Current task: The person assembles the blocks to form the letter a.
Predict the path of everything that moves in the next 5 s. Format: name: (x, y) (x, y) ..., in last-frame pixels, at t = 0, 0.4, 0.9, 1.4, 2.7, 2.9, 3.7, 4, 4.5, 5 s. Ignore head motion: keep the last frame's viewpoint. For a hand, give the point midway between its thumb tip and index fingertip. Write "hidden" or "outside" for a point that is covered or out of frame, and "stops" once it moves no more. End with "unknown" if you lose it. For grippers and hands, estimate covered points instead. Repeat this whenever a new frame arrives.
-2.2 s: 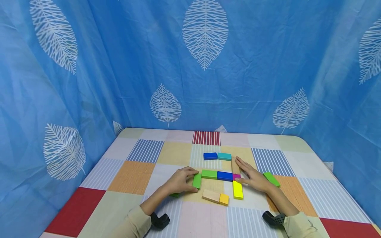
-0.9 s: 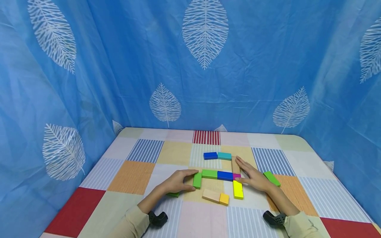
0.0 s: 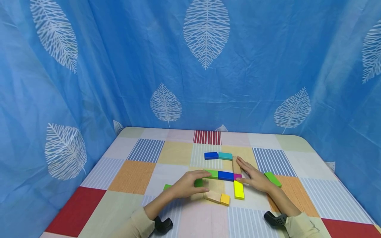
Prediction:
green rectangular block: (168, 188) (168, 188) (168, 188) (168, 188) (173, 191) (183, 194) (203, 198) stops
plain wooden block: (213, 196) (215, 197) (219, 200) (224, 206) (221, 206) stops
small orange-yellow square block: (225, 199) (225, 199) (228, 202) (235, 210) stops
left hand: (212, 184) (225, 199) (230, 203) (235, 209) (175, 193) (184, 195) (205, 199) (205, 191) (200, 174) (200, 176)

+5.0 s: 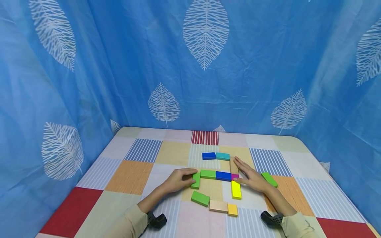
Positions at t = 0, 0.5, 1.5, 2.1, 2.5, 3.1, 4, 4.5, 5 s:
right hand: (236, 169) (227, 169) (205, 205) (205, 204) (204, 204) (203, 204) (218, 209) (214, 208) (211, 208)

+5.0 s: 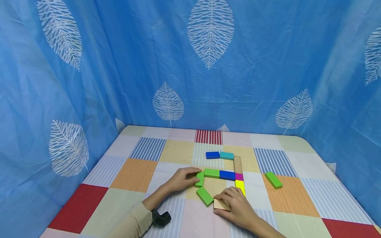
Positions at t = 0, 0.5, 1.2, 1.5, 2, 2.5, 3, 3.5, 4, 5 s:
right hand: (215, 206) (214, 206) (214, 207) (214, 207) (214, 207) (214, 208) (215, 208) (222, 198) (238, 208) (241, 206)

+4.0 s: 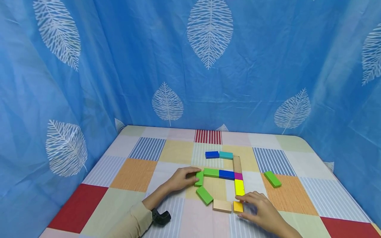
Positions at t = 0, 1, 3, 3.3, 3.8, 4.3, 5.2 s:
right hand: (237, 207) (240, 205) (227, 206) stops

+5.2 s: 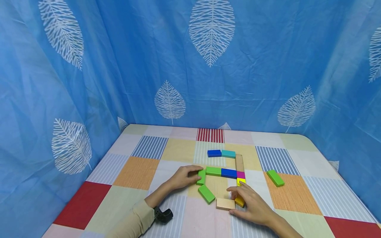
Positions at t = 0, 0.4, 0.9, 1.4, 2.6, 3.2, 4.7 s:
right hand: (229, 202) (224, 200) (210, 199) (210, 197) (210, 196) (219, 199) (241, 196)

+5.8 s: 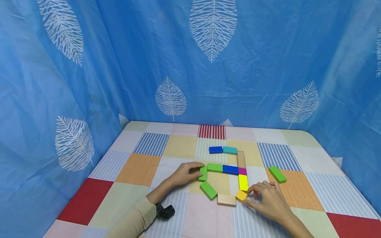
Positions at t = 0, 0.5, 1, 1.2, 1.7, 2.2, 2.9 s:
green rectangular block: (277, 174) (277, 174) (277, 174) (277, 175) (260, 184) (258, 195) hidden
right hand: (248, 199) (269, 176) (280, 175) (282, 178) (266, 186) (263, 197) unknown

